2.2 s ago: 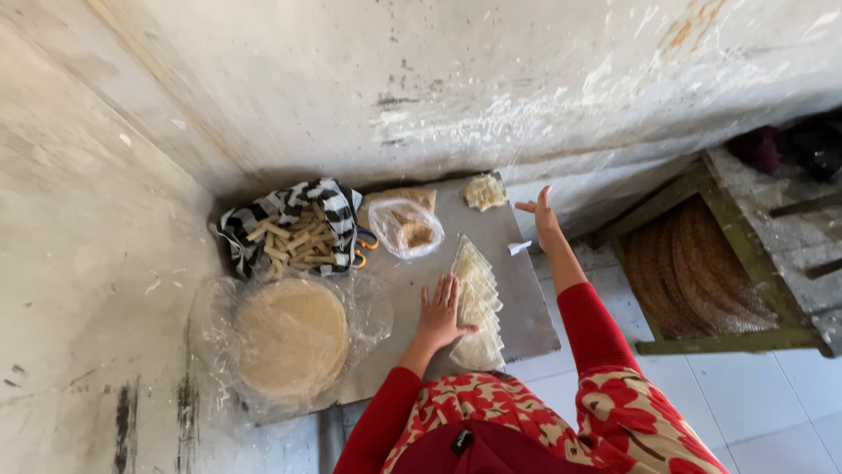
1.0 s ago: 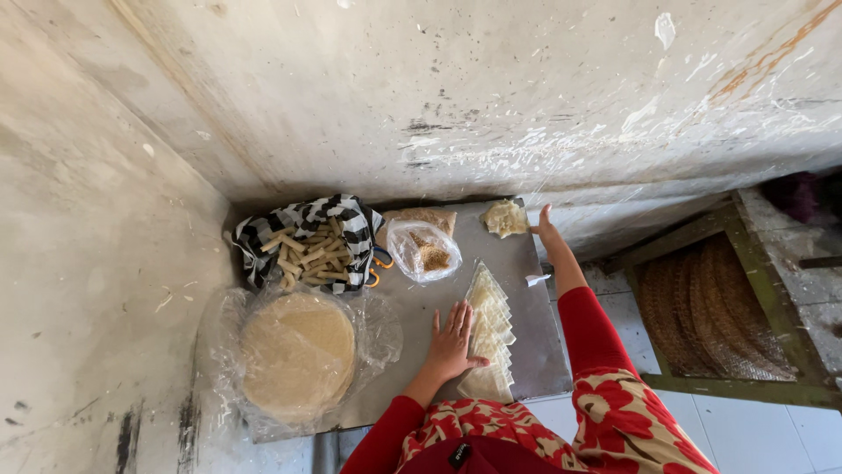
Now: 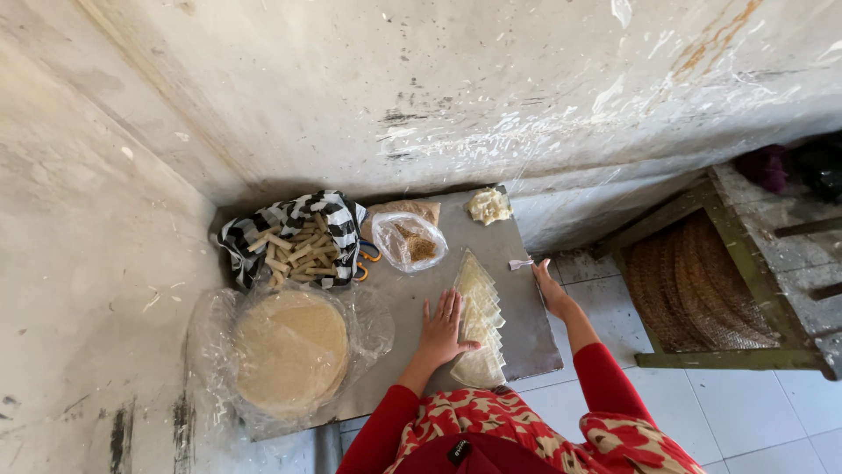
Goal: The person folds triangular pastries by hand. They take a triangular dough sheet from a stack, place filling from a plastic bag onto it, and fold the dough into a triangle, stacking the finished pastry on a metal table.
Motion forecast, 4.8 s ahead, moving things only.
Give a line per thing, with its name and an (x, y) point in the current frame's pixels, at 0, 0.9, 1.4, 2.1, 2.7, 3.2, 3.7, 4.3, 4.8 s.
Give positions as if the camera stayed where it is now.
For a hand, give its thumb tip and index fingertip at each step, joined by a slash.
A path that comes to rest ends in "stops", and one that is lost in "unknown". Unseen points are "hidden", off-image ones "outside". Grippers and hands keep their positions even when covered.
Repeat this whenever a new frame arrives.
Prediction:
left hand: (480, 349)/(455, 294) (482, 349)/(457, 296) (480, 343)/(455, 289) (484, 343)/(458, 287) (483, 345)/(457, 290) (483, 344)/(456, 290) (481, 348)/(458, 296) (470, 359)/(455, 348) (474, 365)/(463, 360)
right hand: (543, 254)/(521, 258) (563, 259)/(538, 268) (533, 194)/(528, 206) (513, 196)/(506, 207) (513, 198)/(512, 213) (531, 206)/(542, 191) (551, 249)/(499, 250) (528, 301)/(533, 297) (505, 350)/(512, 322)

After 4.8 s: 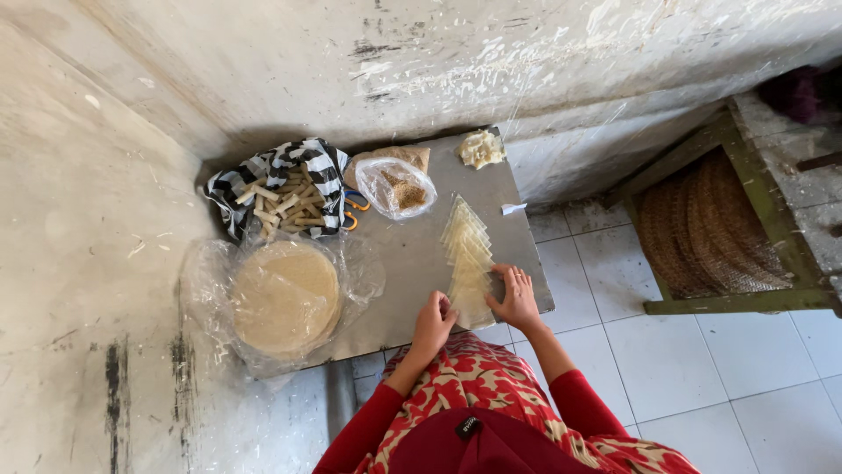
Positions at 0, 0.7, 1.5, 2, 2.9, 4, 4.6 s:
small white plastic spoon: (512, 208) (512, 208) (509, 215) (436, 205) (411, 196) (422, 233) (416, 256)
triangular dough sheet: (470, 308) (449, 239) (409, 266) stops
left hand: (457, 310)/(447, 306) (432, 233)/(425, 229) (396, 285)/(385, 274) (392, 276)/(384, 269) (394, 268)/(385, 262) (386, 264)/(380, 257) (392, 273)/(379, 259)
right hand: (488, 296)/(495, 268) (490, 300)/(495, 270) (515, 219)/(516, 207) (441, 213)/(438, 203) (409, 195)/(411, 191) (427, 235)/(428, 231) (421, 250)/(417, 245)

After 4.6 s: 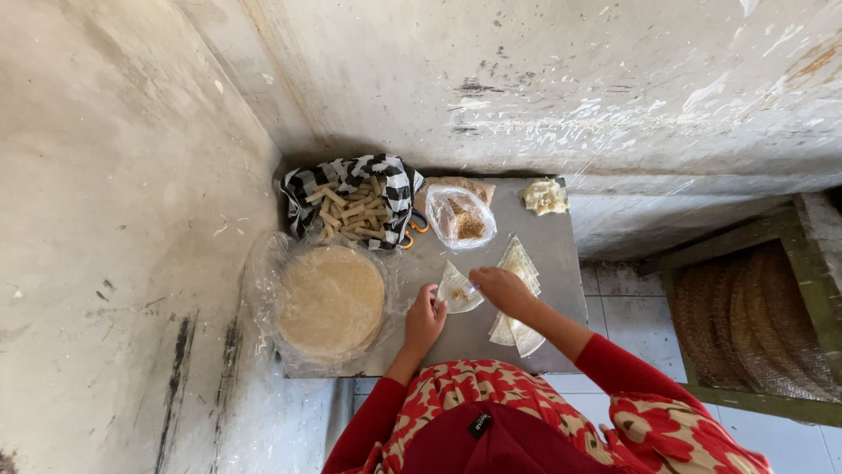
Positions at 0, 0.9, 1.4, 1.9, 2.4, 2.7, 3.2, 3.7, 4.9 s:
small white plastic spoon: (470, 290) (478, 229) (476, 230) (476, 256) (477, 272) (477, 282) (501, 234) (513, 192) (513, 192)
left hand: (445, 302)/(435, 286) (445, 302)/(438, 288) (446, 299)/(438, 286) (441, 300)/(434, 290) (436, 300)/(432, 289) (441, 305)/(431, 289) (444, 307)/(433, 291) (448, 311)/(438, 290) (450, 306)/(449, 301)
right hand: (478, 286)/(475, 280) (486, 239)/(484, 238) (478, 231)/(479, 229) (480, 262)/(481, 258) (476, 304)/(473, 302) (487, 286)/(484, 278) (511, 235)/(513, 231) (479, 305)/(483, 291) (462, 318)/(466, 302)

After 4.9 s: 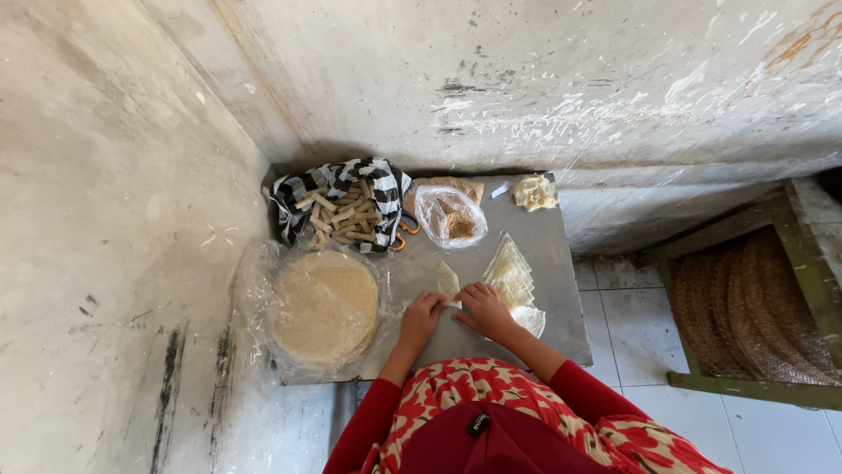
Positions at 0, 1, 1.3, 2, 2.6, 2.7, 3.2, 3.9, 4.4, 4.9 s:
triangular dough sheet: (449, 288) (449, 286) (446, 282) (447, 279) (446, 279) (447, 279) (447, 277) (450, 269) (454, 291) (453, 282)
left hand: (443, 305)/(442, 300) (444, 297)/(439, 296) (443, 293)/(435, 290) (443, 293)/(431, 284) (441, 290)/(437, 282) (441, 288)/(436, 281) (437, 298)/(442, 282) (442, 281)/(441, 269) (449, 294)/(446, 290) (445, 262)/(443, 258)
right hand: (456, 316)/(459, 300) (458, 294)/(458, 293) (460, 298)/(455, 291) (462, 294)/(452, 289) (455, 292)/(451, 286) (455, 288)/(452, 284) (468, 297)/(456, 279) (464, 277)/(455, 265) (469, 296)/(463, 289) (496, 293)/(478, 264)

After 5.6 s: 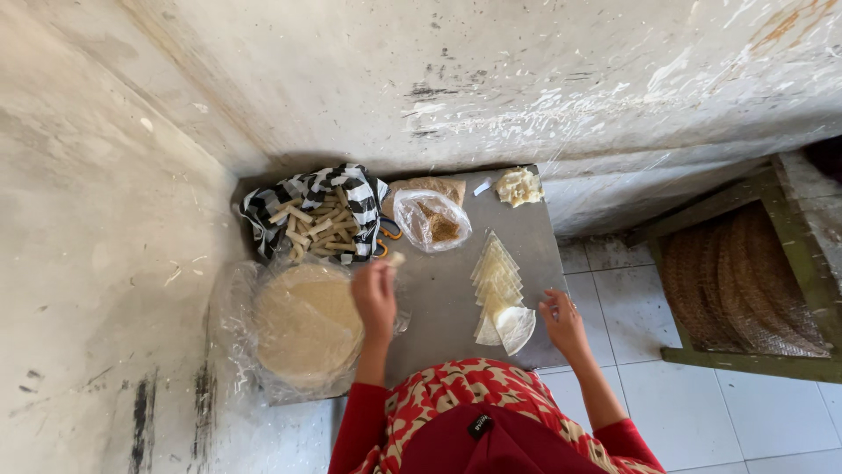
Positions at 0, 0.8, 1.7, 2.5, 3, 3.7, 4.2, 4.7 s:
small white plastic spoon: (482, 187) (482, 187) (482, 187) (460, 214) (446, 232) (444, 231) (459, 240) (445, 305)
triangular dough sheet: (516, 327) (513, 322) (452, 308) (440, 305) stops
left hand: (389, 268)/(385, 266) (488, 348)/(486, 337) (440, 305)/(437, 308) (434, 308)/(420, 304) (433, 305)/(418, 298) (431, 306)/(420, 300) (429, 306)/(419, 302) (426, 316)/(422, 302)
right hand: (542, 306)/(548, 292) (526, 322)/(536, 311) (470, 315)/(473, 299) (482, 192)/(479, 188) (453, 236)/(453, 229) (446, 233)/(448, 228) (457, 241)/(461, 236) (454, 306)/(452, 302)

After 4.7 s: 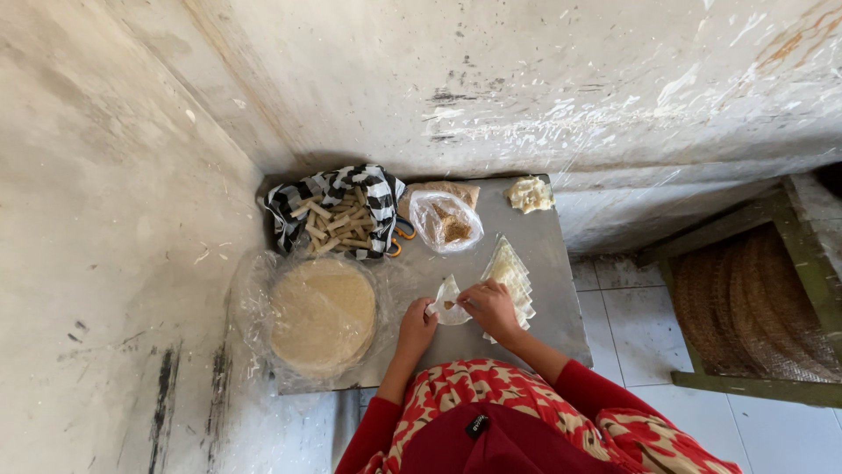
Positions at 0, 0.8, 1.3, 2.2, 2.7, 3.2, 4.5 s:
small white plastic spoon: (455, 304) (467, 270) (469, 238) (447, 232) stops
right hand: (463, 305)/(462, 301) (470, 265)/(478, 254) (473, 239)/(472, 231) (466, 318)/(469, 308) (455, 320)/(455, 292) (452, 315)/(452, 293) (456, 309)/(458, 302)

